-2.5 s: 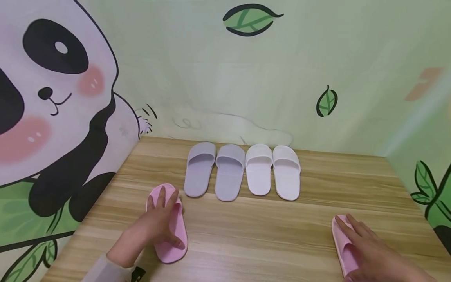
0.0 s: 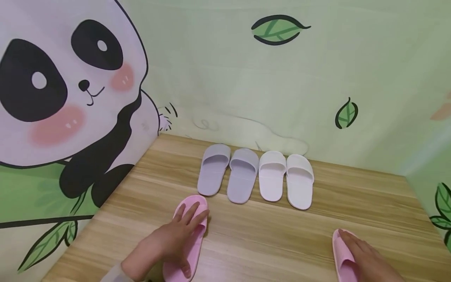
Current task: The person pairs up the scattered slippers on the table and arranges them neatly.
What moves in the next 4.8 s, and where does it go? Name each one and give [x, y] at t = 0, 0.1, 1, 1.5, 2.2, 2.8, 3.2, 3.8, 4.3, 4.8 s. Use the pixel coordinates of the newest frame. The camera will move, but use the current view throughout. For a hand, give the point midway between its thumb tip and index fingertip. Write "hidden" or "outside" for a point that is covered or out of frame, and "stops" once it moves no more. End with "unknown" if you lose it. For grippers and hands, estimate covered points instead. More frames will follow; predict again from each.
pink slipper: [186, 240] [186, 240] [196, 240] [201, 240] [211, 241] [218, 242] [223, 241] [229, 241] [235, 242] [242, 244]
pink slipper: [351, 262] [350, 261] [340, 263] [333, 261] [325, 261] [316, 259] [311, 258] [304, 258] [299, 257] [294, 256]
left hand: [199, 235] [200, 235] [209, 236] [213, 237] [223, 239] [230, 240] [234, 239] [240, 238] [247, 239] [253, 241]
right hand: [325, 248] [324, 248] [317, 247] [312, 246] [304, 244] [296, 242] [290, 241] [284, 239] [278, 237] [274, 236]

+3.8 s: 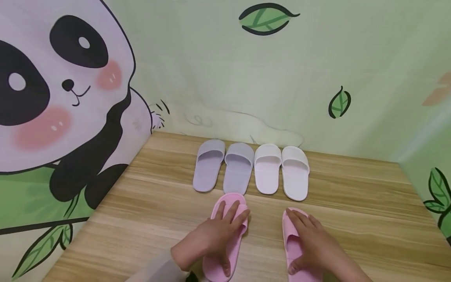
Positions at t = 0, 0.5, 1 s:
pink slipper: [225, 237] [232, 237] [239, 239]
pink slipper: [301, 249] [296, 248] [290, 248]
left hand: [237, 233] [243, 234] [249, 235]
right hand: [280, 232] [275, 230] [270, 229]

